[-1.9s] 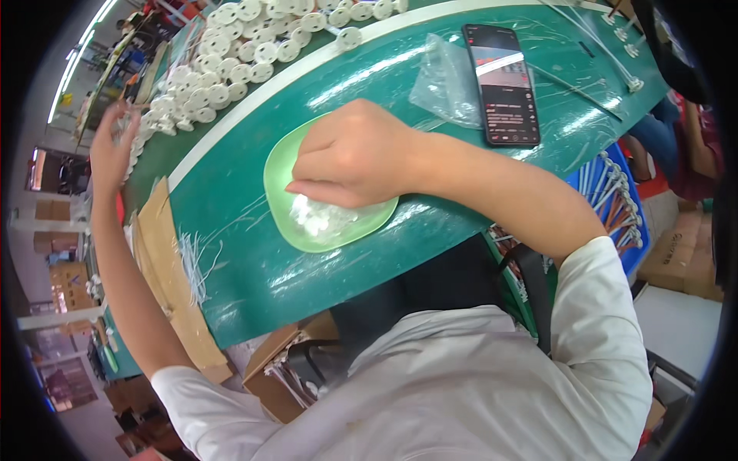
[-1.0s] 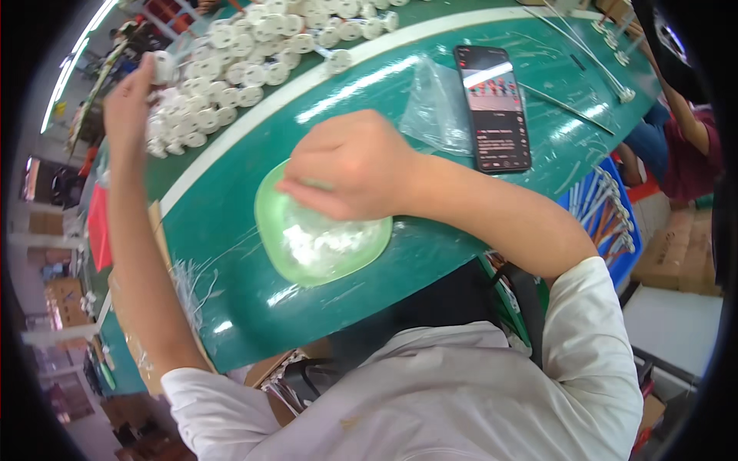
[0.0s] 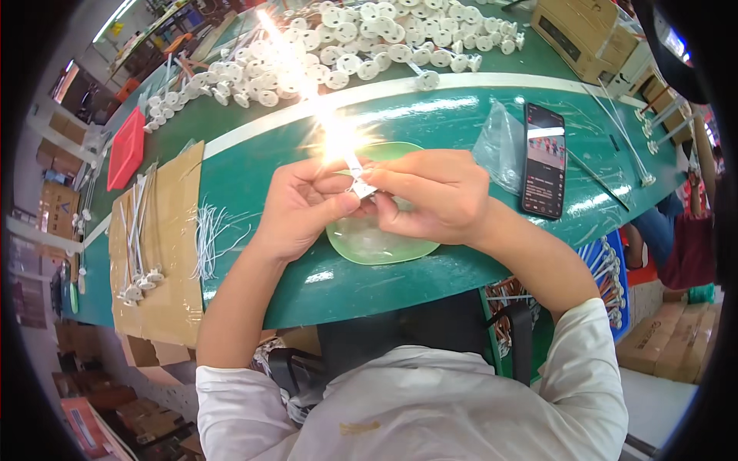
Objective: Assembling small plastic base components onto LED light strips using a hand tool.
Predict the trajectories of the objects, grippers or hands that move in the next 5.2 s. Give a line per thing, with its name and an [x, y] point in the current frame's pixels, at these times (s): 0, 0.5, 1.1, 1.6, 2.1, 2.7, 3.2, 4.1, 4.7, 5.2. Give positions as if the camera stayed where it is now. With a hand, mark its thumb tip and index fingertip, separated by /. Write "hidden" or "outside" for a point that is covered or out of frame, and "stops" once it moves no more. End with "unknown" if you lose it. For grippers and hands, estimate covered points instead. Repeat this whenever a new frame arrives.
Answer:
LED strip with round white base: [319, 109] [299, 103] [322, 109] [331, 98] [307, 104] [200, 106] [314, 109] [336, 116] [333, 110] [340, 112]
left hand: [358, 199]/[369, 159] [358, 211]/[362, 155] [356, 212]/[366, 162] [362, 223]/[370, 176] [353, 202]/[355, 156] [239, 119]/[235, 111] [365, 190]/[357, 148] [350, 197]/[356, 168] [362, 202]/[359, 175] [358, 205]/[359, 174]
right hand: [390, 189]/[376, 176] [388, 199]/[387, 182] [383, 202]/[384, 187] [374, 183]/[372, 178] [384, 156]/[389, 150] [437, 79]/[436, 84] [381, 167]/[378, 143] [382, 164]/[374, 165] [417, 100]/[414, 91] [386, 185]/[378, 177]

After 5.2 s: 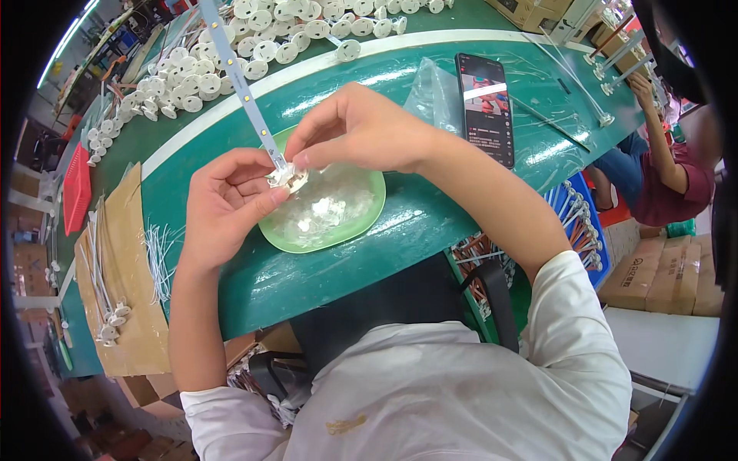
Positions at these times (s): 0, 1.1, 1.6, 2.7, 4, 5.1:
LED strip with round white base: [248, 101] [268, 101] [211, 92] [215, 103] [224, 101] [276, 102]
left hand: [284, 194]/[280, 161] [270, 174]/[263, 155] [228, 150]/[226, 142] [250, 163]/[239, 130] [261, 173]/[258, 149] [253, 155]/[250, 155]
right hand: [307, 166]/[299, 160] [294, 142]/[296, 143] [290, 200]/[295, 175] [273, 117]/[274, 105] [266, 161]/[273, 143] [272, 133]/[278, 133]

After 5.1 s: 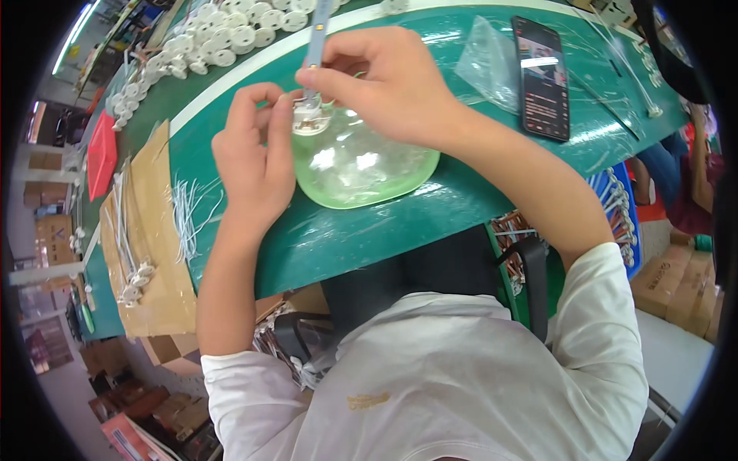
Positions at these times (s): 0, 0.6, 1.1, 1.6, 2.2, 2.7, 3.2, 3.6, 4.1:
LED strip with round white base: [316, 46] [316, 40] [307, 28] [331, 33] [280, 32] [296, 38] [198, 79] [209, 74] [210, 73]
left hand: [290, 102]/[286, 102] [320, 129]/[319, 86] [312, 116]/[300, 77] [319, 119]/[306, 81] [297, 108]/[288, 77] [300, 134]/[323, 96] [257, 105]/[276, 64] [288, 121]/[302, 72] [267, 120]/[286, 74]
right hand: [312, 77]/[318, 79] [306, 71]/[307, 71] [321, 95]/[322, 88] [323, 92]/[326, 86] [328, 45]/[329, 54] [298, 82]/[308, 93] [322, 83]/[309, 64] [320, 101]/[302, 87] [308, 94]/[299, 83]

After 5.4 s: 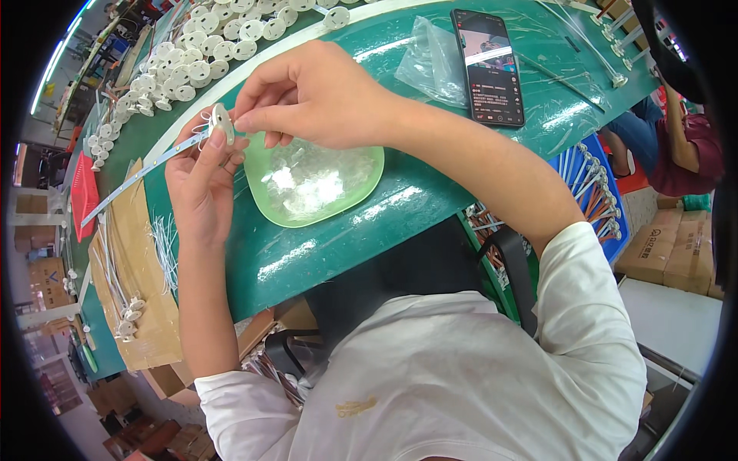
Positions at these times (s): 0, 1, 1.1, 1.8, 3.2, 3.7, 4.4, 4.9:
LED strip with round white base: [159, 161] [136, 182] [137, 180] [169, 151] [138, 156] [108, 255] hidden hidden
left hand: [218, 133]/[218, 107] [211, 140]/[230, 112] [212, 141]/[230, 113] [206, 141]/[227, 116] [228, 146]/[228, 115] [126, 272]/[116, 287] [141, 133]/[128, 129] outside
right hand: [255, 124]/[251, 121] [252, 123]/[249, 118] [253, 125]/[250, 119] [251, 141]/[240, 137] [257, 144]/[253, 139] [280, 107]/[267, 103] [312, 73]/[326, 81] [299, 68]/[299, 74]

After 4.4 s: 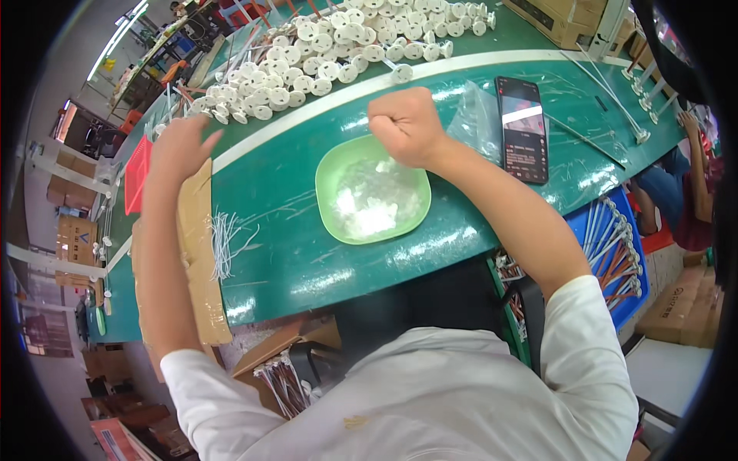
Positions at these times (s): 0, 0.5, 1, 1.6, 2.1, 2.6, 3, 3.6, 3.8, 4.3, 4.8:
LED strip with round white base: hidden hidden [306, 73] [292, 90] [278, 98] [282, 102] [273, 105] [284, 109] [281, 107] [217, 87] [284, 98]
left hand: [219, 135]/[206, 128] [321, 20]/[306, 6] [322, 68]/[307, 74] [297, 169]/[311, 137] [311, 162]/[319, 122] [314, 153]/[322, 124] [322, 165]/[317, 132] [335, 179]/[326, 139] [332, 173]/[323, 138] [282, 149]/[267, 130] [336, 157]/[317, 120]
right hand: [381, 121]/[391, 129] [370, 114]/[369, 118] [356, 122]/[361, 112] [331, 163]/[326, 151] [346, 151]/[337, 140] [342, 148]/[335, 137] [341, 158]/[332, 154] [358, 97]/[356, 94] [386, 65]/[385, 67] [386, 75]/[405, 88] [373, 102]/[362, 87]

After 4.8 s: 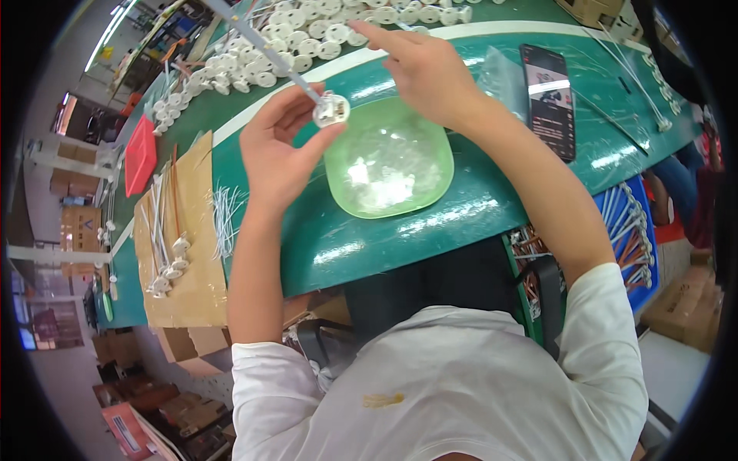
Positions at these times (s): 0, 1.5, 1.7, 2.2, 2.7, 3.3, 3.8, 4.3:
LED strip with round white base: [280, 63] [296, 67] [300, 68] [316, 67] [312, 63] [293, 63] [276, 56] [315, 47]
left hand: [342, 126]/[319, 86] [341, 129]/[333, 89] [344, 131]/[336, 91] [348, 130]/[340, 98] [344, 125]/[335, 96] [327, 125]/[328, 93] [325, 128]/[322, 94] [344, 136]/[338, 103]
right hand: [381, 65]/[370, 49] [355, 106]/[344, 100] [356, 115]/[344, 107] [350, 110]/[346, 112] [354, 99]/[351, 103] [360, 111]/[347, 97] [358, 109]/[348, 102] [361, 114]/[350, 107]

